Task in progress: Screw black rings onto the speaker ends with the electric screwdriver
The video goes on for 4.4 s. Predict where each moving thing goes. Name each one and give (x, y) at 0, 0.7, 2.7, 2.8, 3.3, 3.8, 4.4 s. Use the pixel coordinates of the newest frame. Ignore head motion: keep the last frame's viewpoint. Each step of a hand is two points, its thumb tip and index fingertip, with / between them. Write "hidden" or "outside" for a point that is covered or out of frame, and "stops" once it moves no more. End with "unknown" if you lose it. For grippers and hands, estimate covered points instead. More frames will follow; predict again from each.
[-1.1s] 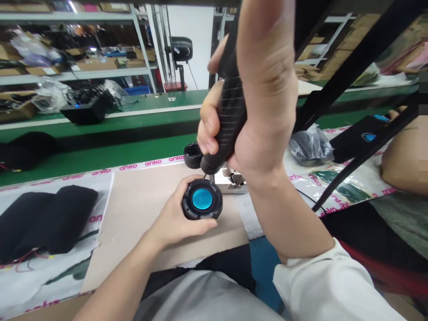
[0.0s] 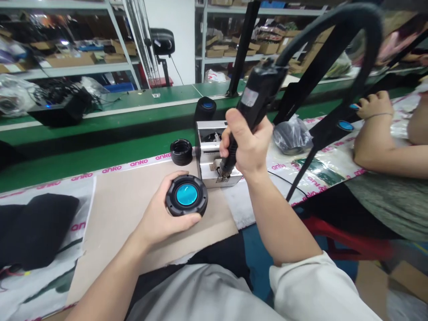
black electric screwdriver: (249, 114) hidden (248, 170) (251, 172) (252, 182) (333, 153) (388, 51)
black cylindrical speaker with blue end: (187, 197) (189, 198) (129, 197) (113, 183) (106, 149) (85, 152) (66, 155)
left hand: (201, 213)/(186, 175) (204, 217)/(189, 177) (139, 193)/(127, 180) (126, 174)/(113, 168) (118, 137)/(95, 132) (98, 143)/(91, 136) (169, 156)/(159, 125)

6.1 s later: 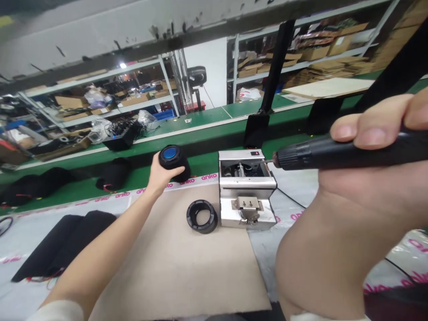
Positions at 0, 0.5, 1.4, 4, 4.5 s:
black electric screwdriver: hidden (203, 171) hidden hidden (187, 253)
black cylindrical speaker with blue end: (175, 162) (141, 254) (135, 271) (130, 268) (129, 266)
black plastic ring: (202, 216) (202, 216) hidden (150, 251) (154, 250)
left hand: (183, 168)/(167, 151) (171, 275)/(149, 220) (164, 295)/(158, 228) (162, 282)/(150, 226) (165, 280)/(150, 225)

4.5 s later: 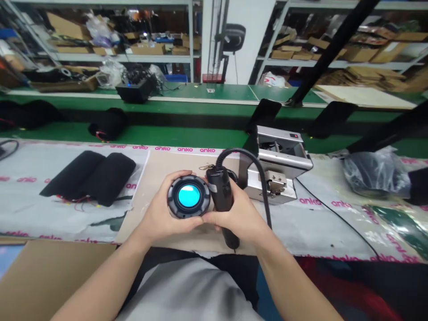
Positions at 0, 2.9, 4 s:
black cylindrical speaker with blue end: (189, 198) (234, 203) (235, 199)
black plastic ring: (189, 196) (235, 201) (236, 197)
left hand: (205, 219)/(189, 174) (250, 226)/(235, 179) (256, 227)/(238, 176)

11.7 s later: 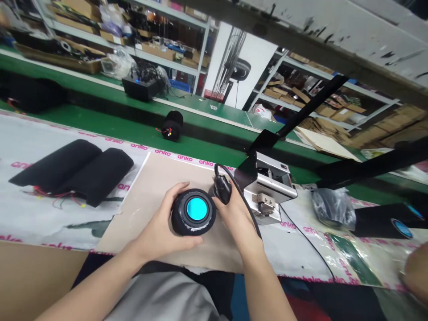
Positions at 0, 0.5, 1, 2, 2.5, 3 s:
black electric screwdriver: hidden (222, 211) (235, 213) (234, 210) (237, 215) (386, 248)
black cylindrical speaker with blue end: (193, 212) (194, 214) (199, 215) (200, 215) (201, 217) (197, 217)
left hand: (200, 237)/(187, 184) (209, 236)/(198, 189) (213, 238)/(197, 190) (215, 246)/(202, 189) (217, 250)/(206, 193) (211, 241)/(197, 191)

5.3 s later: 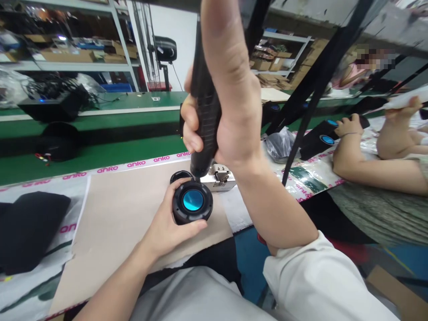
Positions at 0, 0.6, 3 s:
black electric screwdriver: (206, 94) (257, 95) (306, 92)
left hand: (206, 219)/(189, 181) (204, 218)/(188, 181) (199, 213)/(184, 181)

